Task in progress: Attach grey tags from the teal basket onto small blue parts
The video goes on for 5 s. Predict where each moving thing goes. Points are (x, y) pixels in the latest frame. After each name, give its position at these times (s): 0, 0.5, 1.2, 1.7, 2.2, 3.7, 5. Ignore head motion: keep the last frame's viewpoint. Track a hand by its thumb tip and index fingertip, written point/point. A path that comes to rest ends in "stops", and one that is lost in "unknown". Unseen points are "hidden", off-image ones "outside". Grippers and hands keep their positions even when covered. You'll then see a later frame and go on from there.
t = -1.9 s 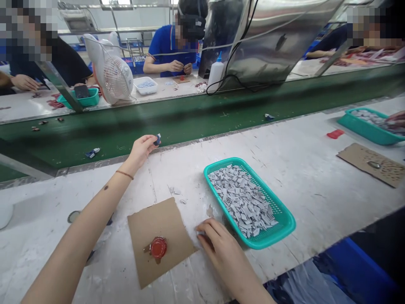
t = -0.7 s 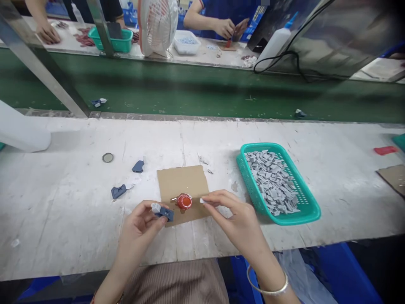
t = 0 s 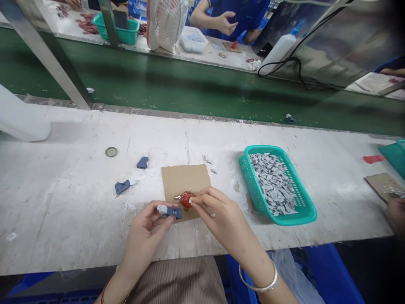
small blue part with grey tip: (170, 212) (180, 207) (182, 209) (182, 213) (171, 207) (101, 99) (101, 99)
small blue part with grey tip: (290, 118) (290, 118) (290, 118) (290, 118) (290, 118) (236, 114) (161, 208)
small grey tag: (191, 200) (198, 204) (195, 218) (199, 225) (211, 221) hidden hidden
small grey tag: hidden hidden hidden hidden hidden (238, 204) (195, 199)
left hand: (174, 213)/(173, 207) (185, 213)/(185, 203) (192, 220)/(193, 211) (197, 223)/(198, 216) (215, 221)/(208, 203) (236, 112)/(248, 112) (168, 209)/(165, 200)
right hand: (194, 199)/(188, 204) (198, 205)/(197, 204) (196, 219)/(196, 221) (200, 206)/(184, 207) (221, 206)/(199, 195) (242, 208)/(235, 201) (202, 202)/(194, 199)

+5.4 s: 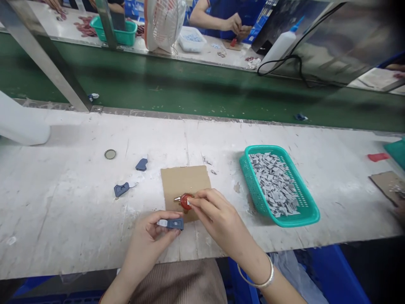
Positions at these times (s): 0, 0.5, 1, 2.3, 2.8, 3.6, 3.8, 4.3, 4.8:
small blue part with grey tip: (171, 224) (170, 219) (182, 212) (186, 211) (174, 206) (140, 99) (135, 100) (124, 100) (124, 100)
small blue part with grey tip: (302, 117) (302, 117) (302, 117) (302, 117) (302, 117) (302, 117) (302, 117) (224, 115) (183, 125)
small grey tag: (189, 202) (190, 200) (197, 206) (198, 217) (196, 215) hidden hidden hidden hidden
small grey tag: hidden hidden hidden hidden hidden (284, 180) (247, 206) (238, 207) (232, 207)
left hand: (179, 227)/(179, 217) (175, 221)/(172, 216) (187, 217)/(186, 209) (197, 218)/(200, 212) (203, 211)/(197, 194) (167, 100)/(164, 97) (184, 99)/(182, 95) (252, 112)/(252, 107) (212, 122)/(217, 121)
right hand: (195, 204)/(188, 204) (195, 203)/(188, 205) (198, 206)/(196, 205) (197, 203)/(185, 204) (231, 202)/(207, 195) (286, 188)/(283, 191) (257, 210)/(249, 213) (248, 214)/(238, 212) (237, 211)/(232, 207)

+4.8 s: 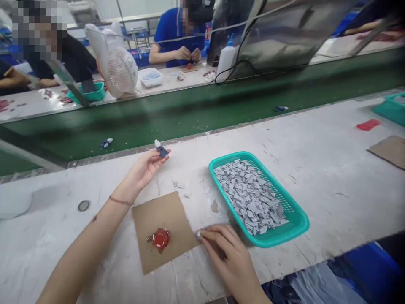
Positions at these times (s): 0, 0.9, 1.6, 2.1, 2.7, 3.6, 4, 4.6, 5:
small blue part with grey tip: (161, 149) (108, 263) (113, 267) (110, 276) (113, 273) (94, 210) (101, 143) (107, 142) (107, 142)
small blue part with grey tip: (282, 109) (282, 109) (282, 109) (282, 109) (282, 109) (282, 109) (282, 109) (282, 109) (206, 126)
small grey tag: (199, 234) (153, 240) (134, 255) (133, 267) hidden hidden hidden hidden hidden
small grey tag: hidden hidden hidden hidden hidden hidden hidden (199, 232) (212, 234)
left hand: (161, 152)/(164, 150) (130, 256)/(131, 247) (137, 258)/(139, 249) (138, 265)/(140, 255) (144, 263)/(147, 258) (119, 193)/(109, 188) (114, 145)/(111, 142) (172, 132)/(173, 129) (204, 129)/(210, 127)
right hand: (205, 237)/(198, 235) (155, 242)/(150, 246) (133, 257)/(136, 254) (136, 265)/(131, 269) (131, 251)/(124, 248) (226, 186)/(224, 186) (227, 186)/(228, 190) (214, 241)/(197, 232) (225, 243)/(211, 239)

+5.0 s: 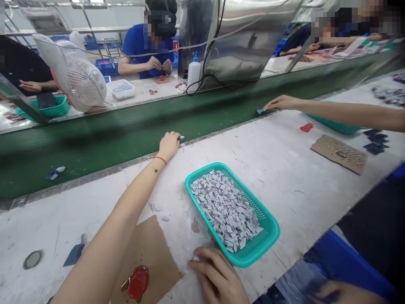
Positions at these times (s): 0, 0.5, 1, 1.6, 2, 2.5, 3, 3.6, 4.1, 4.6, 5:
small blue part with grey tip: (180, 138) (138, 175) (62, 280) outside outside outside outside (128, 293) (132, 296) (146, 278) (141, 266)
small grey tag: (193, 260) (198, 262) (189, 259) (162, 275) (118, 295) (118, 290) (116, 292) outside outside outside outside
left hand: (178, 141)/(183, 139) (141, 163)/(145, 163) (74, 270)/(80, 254) outside outside outside outside outside outside outside outside/(121, 280)
right hand: (206, 268)/(192, 266) (207, 271)/(197, 260) (197, 264)/(189, 257) (167, 275)/(163, 271) (122, 296)/(117, 297) (123, 295)/(121, 298) (122, 293)/(114, 300) outside outside outside outside/(114, 294)

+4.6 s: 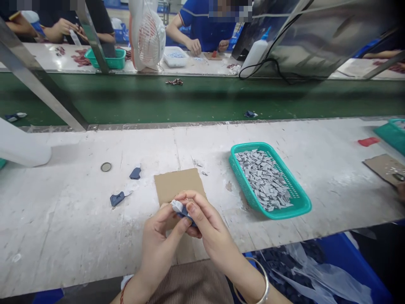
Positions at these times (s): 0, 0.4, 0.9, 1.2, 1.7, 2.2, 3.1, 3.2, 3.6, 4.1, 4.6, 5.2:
small blue part with grey tip: (182, 211) (170, 207) (138, 145) (136, 119) (120, 117) stops
small blue part with grey tip: (251, 114) (251, 114) (251, 114) (251, 114) (251, 114) (244, 106) (149, 201) (149, 207) (155, 212) (166, 211) (165, 213) (187, 210)
small grey tag: hidden hidden hidden (257, 167) (224, 203) (224, 199) (181, 202) (182, 202) (179, 201) (182, 207) (180, 214) (189, 216)
left hand: (188, 214)/(191, 211) (192, 206)/(187, 194) (163, 143)/(155, 135) (156, 119)/(152, 115) (189, 110)/(187, 107) (224, 115)/(228, 113) (150, 204)/(149, 202) (152, 209)/(152, 206) (162, 216)/(161, 210) (176, 215)/(177, 208) (179, 218)/(179, 212) (186, 216)/(186, 207)
right hand: (187, 200)/(175, 201) (210, 203)/(188, 196) (252, 170)/(250, 172) (260, 168)/(256, 169) (229, 205)/(221, 206) (231, 206)/(221, 199) (187, 203)/(180, 205) (187, 204)/(180, 205) (185, 205)/(179, 207) (182, 206)/(180, 206) (180, 215)/(178, 215) (189, 202)/(184, 204)

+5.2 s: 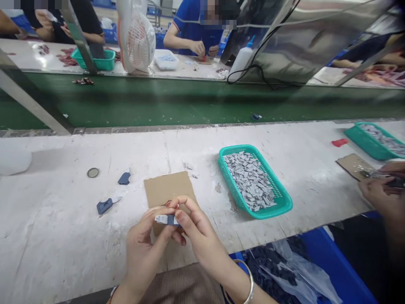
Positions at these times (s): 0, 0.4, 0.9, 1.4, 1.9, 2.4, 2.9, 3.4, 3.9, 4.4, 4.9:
small blue part with grey tip: (167, 220) (198, 193) (140, 114) (132, 112) (108, 116) (108, 116) (108, 116) (108, 116) (108, 116) (108, 116) hidden
small blue part with grey tip: (125, 178) (125, 178) (125, 178) (125, 178) (122, 180) (123, 200) (136, 226) (147, 228) (150, 224) (155, 218) (158, 219)
small grey tag: (176, 221) (175, 203) hidden hidden hidden hidden hidden hidden hidden hidden hidden
small grey tag: hidden hidden hidden (207, 198) (202, 196) (185, 200) (167, 209) (166, 208) (167, 205) (164, 211) (160, 220)
left hand: (174, 221)/(174, 212) (178, 199)/(172, 185) (138, 123)/(135, 117) (130, 119)/(129, 116) (126, 179)/(121, 184) (126, 200)/(117, 209) (131, 221)/(138, 212) (139, 227)/(146, 217) (146, 227)/(150, 213) (157, 220)/(154, 215) (162, 222)/(158, 218)
right hand: (176, 208)/(171, 209) (215, 186)/(197, 188) (239, 168)/(234, 170) (213, 202)/(205, 203) (205, 200)/(202, 195) (191, 202)/(185, 199) (171, 207)/(166, 212) (171, 208)/(166, 212) (172, 207)/(167, 212) (165, 211)/(163, 211) (161, 219)/(158, 220)

